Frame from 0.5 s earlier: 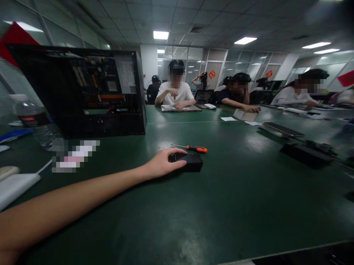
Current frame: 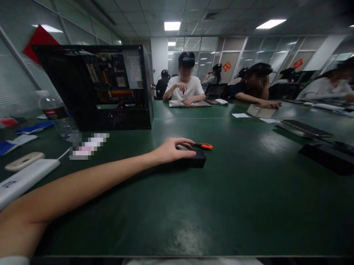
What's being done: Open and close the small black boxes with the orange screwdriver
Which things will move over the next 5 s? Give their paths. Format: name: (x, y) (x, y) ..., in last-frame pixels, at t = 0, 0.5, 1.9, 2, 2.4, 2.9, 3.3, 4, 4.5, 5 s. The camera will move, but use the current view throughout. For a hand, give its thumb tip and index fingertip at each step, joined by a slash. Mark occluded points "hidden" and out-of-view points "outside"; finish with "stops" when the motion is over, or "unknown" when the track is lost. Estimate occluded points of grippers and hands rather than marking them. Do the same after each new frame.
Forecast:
orange and black screwdriver: (201, 146) hidden (209, 126) (210, 125) (207, 126) (206, 128) (205, 130) (197, 133) stops
left hand: (195, 156)/(197, 146) (198, 160)/(199, 152) (198, 160)/(199, 152) (198, 160)/(198, 152) (198, 160)/(198, 152) (198, 160)/(199, 150) (198, 161)/(199, 151) (200, 165)/(198, 154) stops

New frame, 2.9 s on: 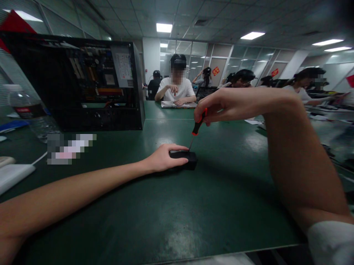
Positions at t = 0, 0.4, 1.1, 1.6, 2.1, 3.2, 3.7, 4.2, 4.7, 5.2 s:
orange and black screwdriver: (196, 129) (196, 131) (188, 134) (187, 134) (188, 132) (213, 143) (220, 145) (214, 146) (202, 153) (199, 151)
left hand: (188, 161)/(190, 151) (189, 161)/(189, 152) (190, 166)/(189, 155) (191, 166)/(189, 155) (190, 166)/(188, 155) (190, 163)/(188, 155) (189, 163)/(187, 155) (188, 163)/(187, 156) (188, 164)/(188, 156) (189, 169)/(187, 151)
right hand: (204, 125)/(196, 127) (192, 132)/(184, 130) (187, 136)/(186, 132) (185, 133)/(179, 132) (182, 130)/(183, 128) (212, 133)/(225, 144) (219, 133)/(233, 143) (212, 136)/(222, 146) (198, 142)/(205, 152) (198, 140)/(203, 148)

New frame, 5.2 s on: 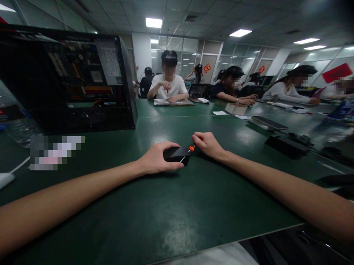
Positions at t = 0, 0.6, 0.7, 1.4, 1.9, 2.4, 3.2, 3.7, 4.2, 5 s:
orange and black screwdriver: (192, 148) (193, 142) (190, 145) (188, 144) (186, 144) (188, 143) (185, 153) (182, 161) stops
small black box: (177, 158) (178, 156) (178, 156) (178, 158) (177, 158) (174, 157) (173, 159) (221, 110) (254, 131) (255, 132)
flat black box lid: (176, 152) (177, 150) (177, 151) (176, 152) (176, 151) (168, 138) (167, 145) (167, 141) (172, 147) (176, 143)
left hand: (183, 166)/(181, 148) (179, 157)/(181, 147) (179, 157)/(180, 147) (180, 158)/(181, 146) (180, 157)/(180, 147) (173, 140)/(173, 139) (170, 142)/(170, 141) (168, 146)/(171, 136) (172, 147)/(171, 142) (172, 144)/(173, 149)
right hand: (191, 137)/(197, 145) (193, 135)/(199, 144) (191, 140)/(197, 147) (188, 145)/(189, 145) (188, 148)/(185, 147) (188, 147)/(187, 146) (179, 166)/(175, 152) (223, 114)/(225, 109) (255, 130)/(264, 132) (181, 146)/(171, 144)

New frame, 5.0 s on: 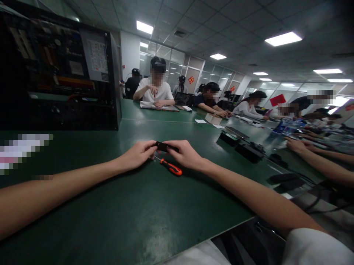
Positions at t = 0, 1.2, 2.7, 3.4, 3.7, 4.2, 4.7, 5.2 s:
orange and black screwdriver: (167, 165) (167, 165) (167, 165) (167, 165) (167, 165) (167, 165) (167, 147) (160, 130)
flat black box lid: (161, 146) (228, 134) (227, 133) (228, 135) stops
small black box: (248, 152) hidden hidden hidden hidden hidden hidden (165, 173)
left hand: (159, 147)/(158, 152) (159, 152)/(160, 151) (157, 153)/(160, 155) (156, 153)/(159, 155) (155, 154)/(161, 154) (153, 159)/(160, 158) (158, 148)/(159, 151) (147, 139)/(152, 141)
right hand: (166, 149)/(157, 148) (229, 133)/(229, 132) (225, 138)/(223, 131) (231, 137)/(230, 136) (228, 137)/(229, 135) (233, 136)/(238, 140) unknown

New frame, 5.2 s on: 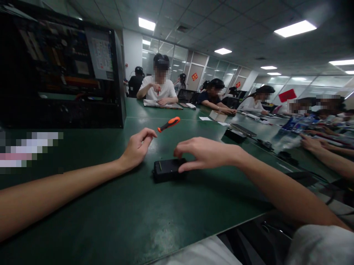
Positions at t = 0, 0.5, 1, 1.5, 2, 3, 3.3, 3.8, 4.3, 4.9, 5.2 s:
orange and black screwdriver: (164, 127) (176, 121) (206, 134) (192, 137) (195, 135) (189, 137) (189, 145) (184, 143) (184, 145) (184, 145) (187, 152)
small black box: (170, 169) (171, 169) (176, 172) stops
left hand: (152, 136)/(156, 138) (166, 147)/(170, 145) (177, 181)/(186, 163) (177, 181)/(186, 164) (177, 181)/(185, 162) (180, 181)/(184, 162) (179, 180)/(184, 162) (180, 180)/(186, 163) stops
right hand: (180, 168)/(181, 159) (177, 124)/(177, 121) (215, 133)/(205, 131) (198, 134)/(194, 133) (196, 131)/(192, 128) (188, 135)/(186, 133) (185, 136)/(181, 137) (184, 142)/(179, 137) (185, 142)/(178, 137) (182, 143)/(178, 138) (192, 156)/(179, 153)

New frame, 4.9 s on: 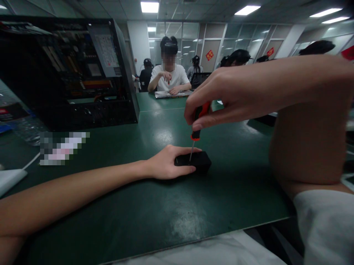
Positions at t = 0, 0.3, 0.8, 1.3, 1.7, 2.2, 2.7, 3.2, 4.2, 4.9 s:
orange and black screwdriver: (196, 132) (200, 141) (213, 162) (222, 178) (211, 160) (196, 135) (190, 133) (203, 137) (219, 135) (219, 134)
small black box: (194, 162) (194, 162) (189, 161) (191, 161) (192, 164) (191, 160) (189, 161) (180, 149) stops
left hand: (197, 171)/(203, 153) (198, 171)/(205, 153) (198, 174)/(203, 161) (198, 174)/(204, 155) (197, 170)/(202, 159) (194, 168)/(201, 152) (196, 168)/(196, 155) (187, 154)/(186, 144) stops
right hand: (194, 131)/(190, 127) (206, 145)/(192, 143) (232, 167)/(214, 193) (231, 190)/(223, 170) (210, 159)/(202, 153) (190, 135)/(185, 123) (187, 140)/(183, 139) (207, 140)/(209, 136) (219, 138)/(220, 133) (219, 137)/(219, 133)

